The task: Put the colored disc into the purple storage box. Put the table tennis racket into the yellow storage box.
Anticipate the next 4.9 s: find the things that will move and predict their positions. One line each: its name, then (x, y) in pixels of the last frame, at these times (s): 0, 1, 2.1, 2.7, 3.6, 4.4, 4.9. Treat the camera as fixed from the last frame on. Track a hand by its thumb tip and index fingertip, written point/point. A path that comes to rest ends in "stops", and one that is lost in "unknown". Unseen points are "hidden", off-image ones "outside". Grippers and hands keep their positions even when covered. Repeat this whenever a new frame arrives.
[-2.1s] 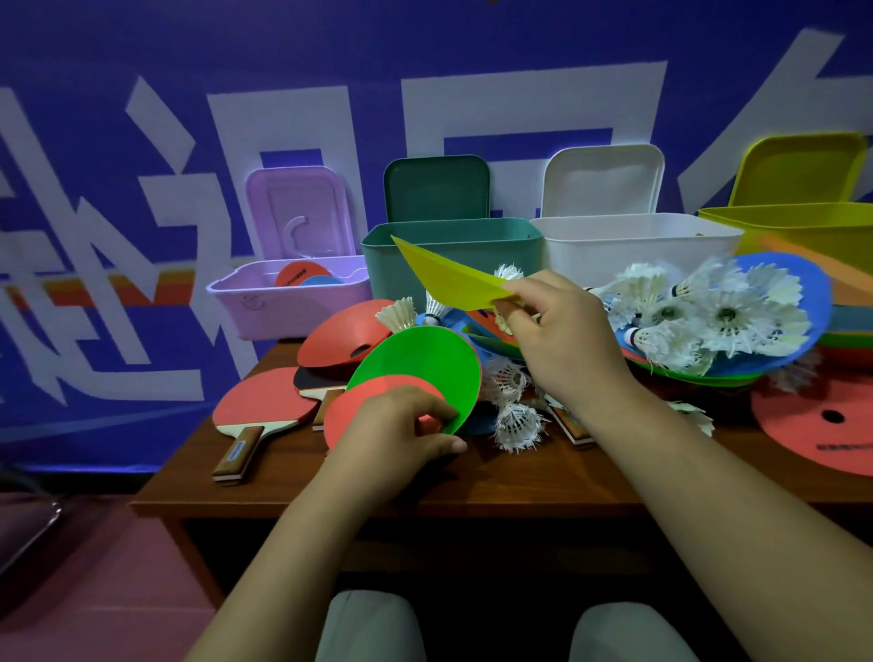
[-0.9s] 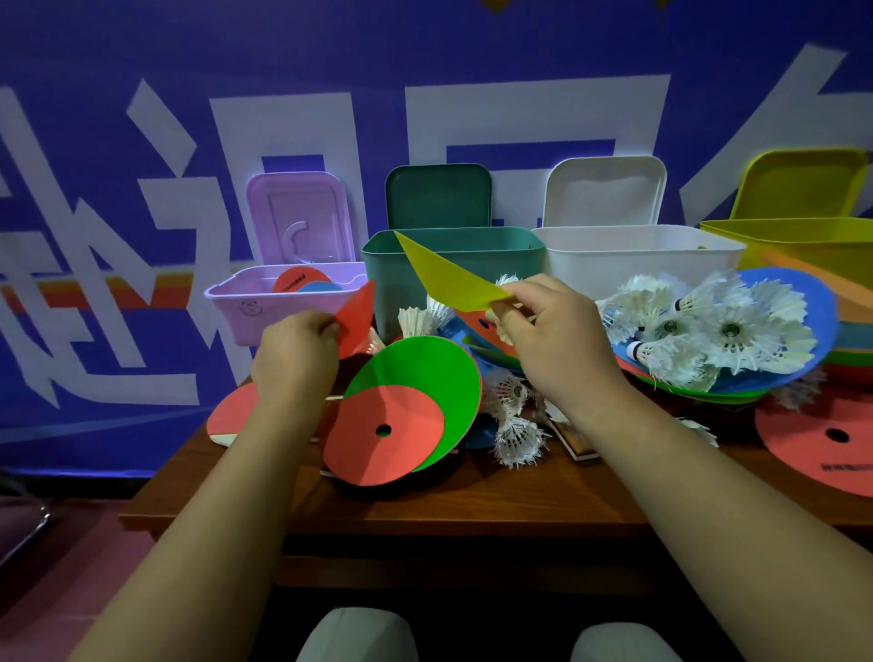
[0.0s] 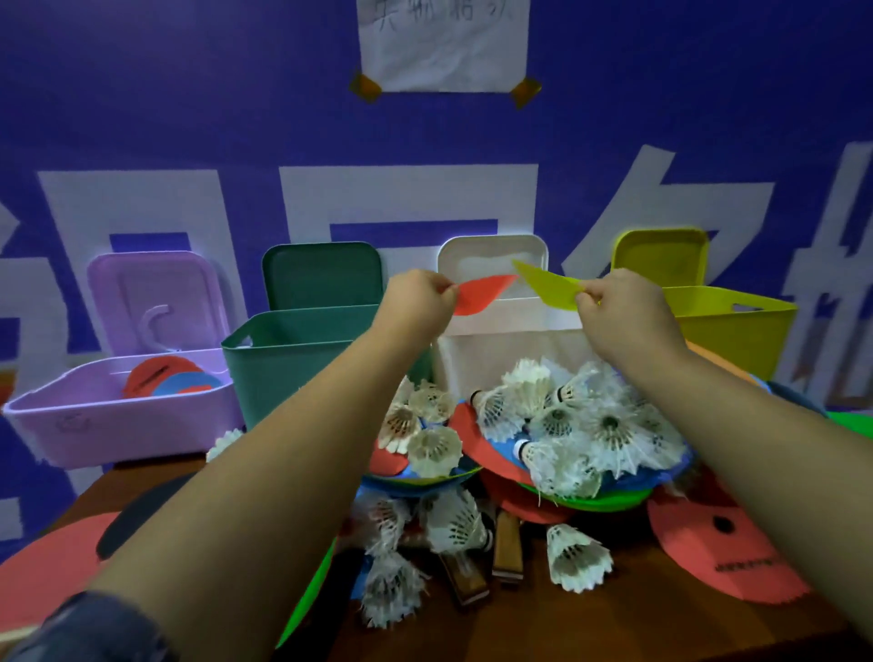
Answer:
white shuttlecock: (577, 557) (577, 557) (577, 557) (588, 576) (424, 553) (437, 500) (386, 342)
white shuttlecock: (391, 590) (391, 590) (391, 590) (391, 590) (407, 576) (343, 507) (269, 346)
left hand: (451, 291)/(454, 294) (484, 340)/(476, 324) (562, 608)/(576, 545) (548, 604)/(562, 554) (381, 657)/(395, 617) (313, 564)/(307, 514) (239, 362)/(244, 356)
right hand: (589, 297)/(592, 319) (581, 313)/(549, 315) (623, 616)/(638, 555) (627, 573)/(612, 554) (472, 537)/(459, 517) (468, 520)/(465, 492) (417, 358)/(409, 337)

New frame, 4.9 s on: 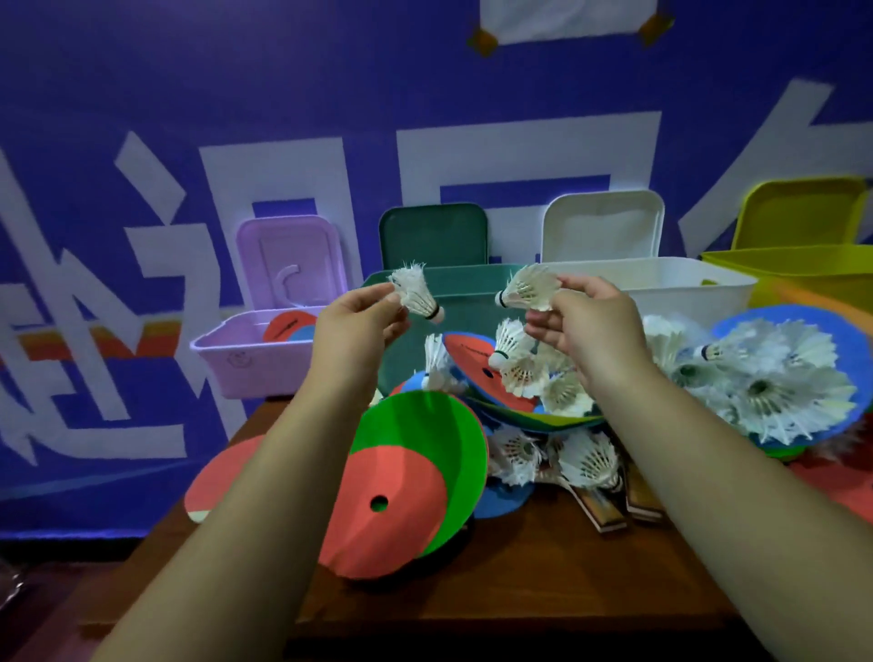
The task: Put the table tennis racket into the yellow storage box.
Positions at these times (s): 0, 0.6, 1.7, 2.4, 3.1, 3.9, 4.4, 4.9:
red table tennis racket: (218, 480) (218, 480) (237, 485) (237, 486) (188, 450) (594, 253) (828, 214) (792, 266)
black and red table tennis racket: (316, 440) (316, 440) (298, 444) (293, 427) (267, 341) (624, 217) (864, 205) outside
left hand: (397, 303)/(400, 298) (351, 313)/(357, 303) (234, 544)/(206, 536) (213, 535)/(186, 515) (145, 519)/(131, 489) (559, 281)/(567, 270) (788, 219)/(797, 208) (774, 253)/(771, 252)
right hand: (555, 304)/(548, 284) (491, 274)/(480, 274) (286, 490)/(283, 468) (297, 446)/(298, 438) (297, 351)/(307, 378) (727, 233)/(710, 212) outside outside

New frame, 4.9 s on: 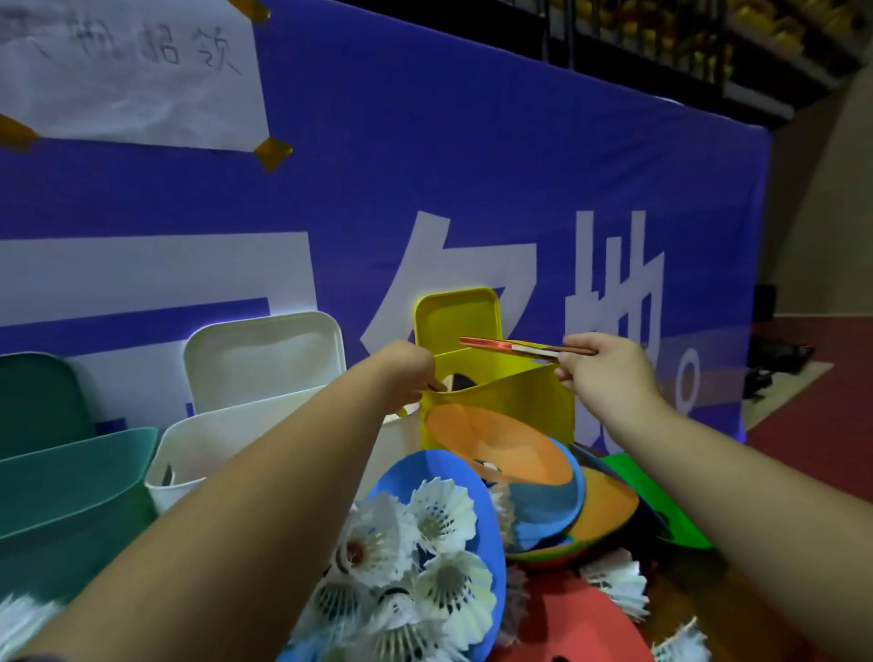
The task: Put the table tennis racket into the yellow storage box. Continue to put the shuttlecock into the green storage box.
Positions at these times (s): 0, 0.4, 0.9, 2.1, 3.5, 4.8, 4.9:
black and red table tennis racket: (511, 348) (485, 361) (473, 363) (442, 360) hidden hidden hidden
white shuttlecock: hidden hidden hidden hidden hidden (223, 520) (152, 515)
left hand: (427, 375)/(429, 371) (435, 392)/(449, 386) (426, 396)/(442, 394) (431, 396)/(434, 397) (391, 493)/(379, 493) outside outside
right hand: (567, 354)/(563, 339) (535, 347)/(521, 335) (515, 339)/(504, 329) (465, 342)/(464, 341) (446, 448)/(431, 458) (280, 458)/(265, 477) (219, 458)/(203, 469)

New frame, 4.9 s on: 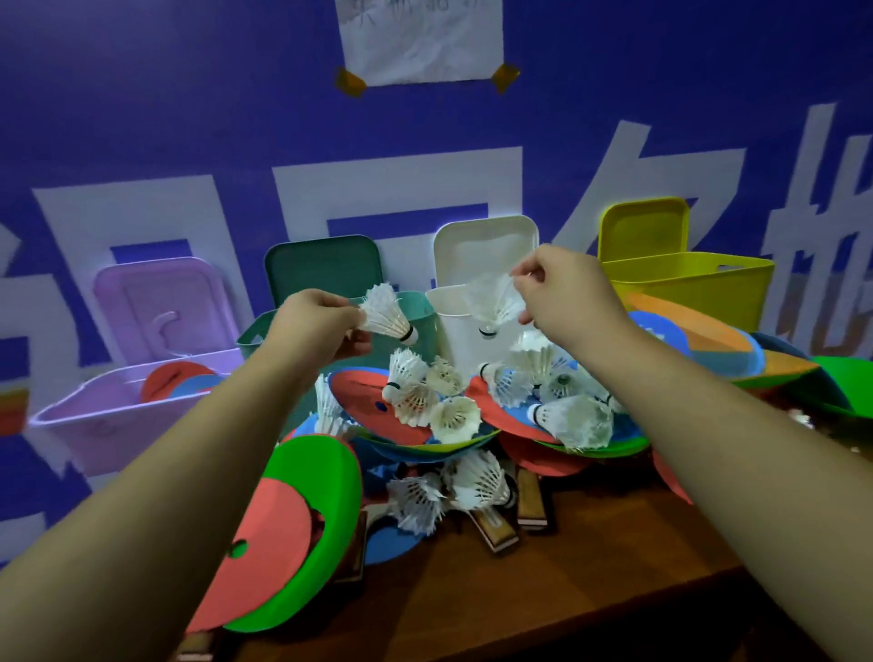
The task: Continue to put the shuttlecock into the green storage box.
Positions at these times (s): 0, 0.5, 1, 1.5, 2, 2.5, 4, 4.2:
white shuttlecock: (387, 314) (322, 330) hidden hidden hidden hidden hidden hidden
white shuttlecock: (492, 303) (407, 276) hidden hidden hidden hidden hidden hidden
white shuttlecock: (415, 404) (415, 404) (415, 404) (417, 404) (376, 329) hidden hidden hidden
white shuttlecock: (454, 419) (454, 419) (454, 419) (448, 422) (425, 360) (403, 323) hidden hidden
white shuttlecock: (404, 373) (404, 373) (404, 373) (404, 373) (404, 373) (404, 373) (415, 391) (399, 380)
left hand: (359, 319)/(356, 316) (288, 319)/(293, 310) (325, 349)/(339, 333) (394, 406)/(400, 410) (343, 351)/(351, 333) (285, 335)/(292, 310) (321, 382)/(320, 379) (317, 385)/(310, 380)
right hand: (527, 277)/(518, 283) (436, 285)/(437, 273) (407, 310)/(395, 309) (449, 396)/(462, 416) (470, 366)/(443, 337) (422, 334)/(416, 334) (405, 373)/(413, 372) (398, 363)/(404, 363)

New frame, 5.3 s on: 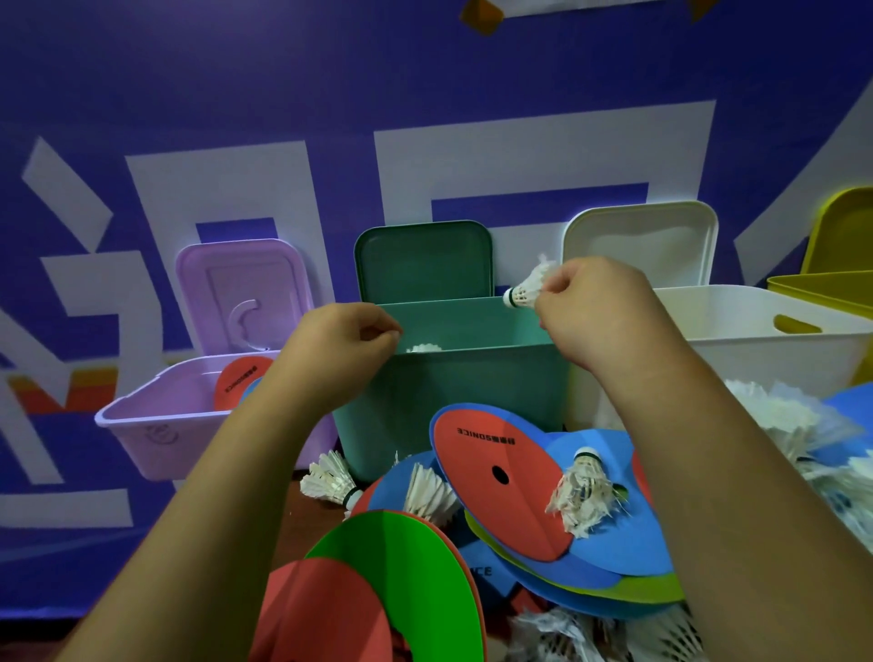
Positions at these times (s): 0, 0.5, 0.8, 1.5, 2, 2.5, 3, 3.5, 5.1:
white shuttlecock: (331, 480) (331, 480) (331, 486) (317, 470) (347, 336) hidden hidden hidden hidden
white shuttlecock: (430, 494) (430, 494) (430, 494) (411, 492) (409, 387) (520, 285) hidden hidden hidden
frayed white shuttlecock: (585, 493) (585, 493) (585, 493) (585, 493) (585, 493) (585, 493) (585, 493) (568, 489) (553, 447)
flat red disc with black lettering: (499, 476) (499, 476) (499, 476) (499, 476) (499, 476) (499, 476) (499, 476) (500, 485) (518, 494)
left hand: (390, 327)/(401, 327) (374, 386)/(364, 396) (332, 473)/(318, 457) (320, 448)/(340, 441) (331, 330)/(327, 292) (371, 343)/(374, 328) (446, 404)/(442, 389) (473, 462)/(455, 418) (502, 490)/(459, 429)
right hand: (546, 290)/(544, 304) (476, 366)/(477, 381) (409, 426)/(389, 411) (399, 493)/(364, 451) (416, 350)/(409, 340) (550, 299)/(532, 299) (524, 346)/(513, 358) (561, 485)/(545, 458) (543, 426)/(527, 416)

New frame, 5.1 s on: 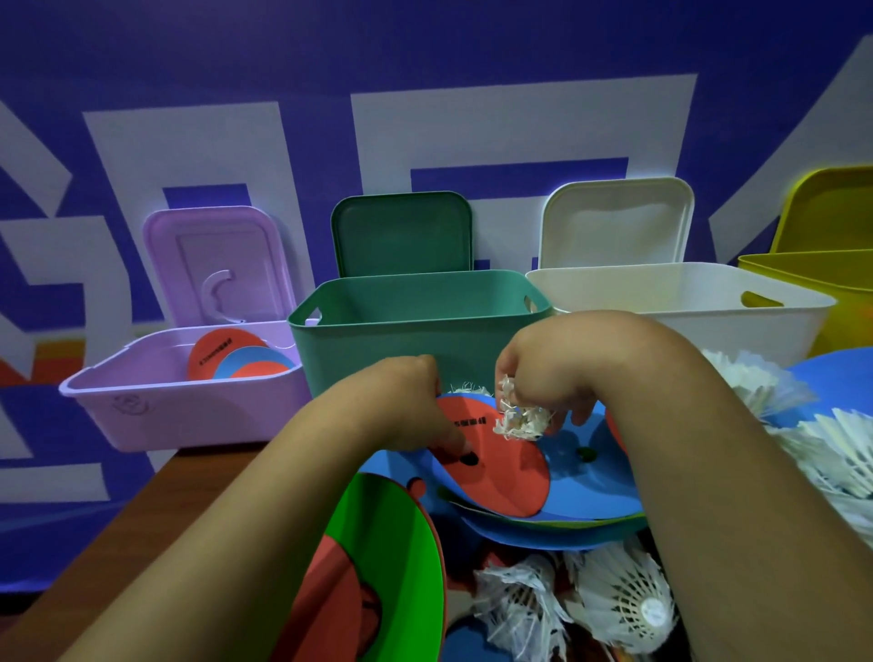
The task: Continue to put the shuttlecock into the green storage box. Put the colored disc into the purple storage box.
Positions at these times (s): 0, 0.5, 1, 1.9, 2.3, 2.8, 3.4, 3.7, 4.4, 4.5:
frayed white shuttlecock: (522, 412) (529, 407) (513, 332) hidden hidden hidden hidden hidden hidden hidden
flat red disc with black lettering: (488, 459) (483, 457) (453, 394) (307, 258) (234, 358) (221, 366) (221, 366) (221, 366) (221, 366) hidden
plain flat red disc: (321, 610) (321, 610) (321, 610) (321, 610) (321, 610) (321, 610) (286, 601) (242, 556) (205, 308) (229, 345)
green disc cone stacked on a red one: (389, 573) (389, 573) (389, 573) (389, 573) (389, 573) (389, 573) (380, 611) (349, 603) (331, 426) (336, 426)
left hand: (473, 454)/(433, 398) (464, 446)/(420, 418) (443, 358)/(421, 350) (249, 248)/(271, 259) (195, 314)/(197, 339) (259, 478)/(254, 487) (206, 588)/(197, 574) (128, 539)/(140, 545) (141, 343)/(146, 335) (162, 355)/(159, 348)
right hand: (514, 392)/(499, 384) (539, 382)/(527, 387) (528, 301)/(515, 315) (438, 300)/(421, 313) (364, 355)/(351, 362) (336, 432)/(329, 434) (396, 530)/(381, 518) (318, 493)/(350, 507) (408, 372)/(402, 406) (408, 364)/(401, 399)

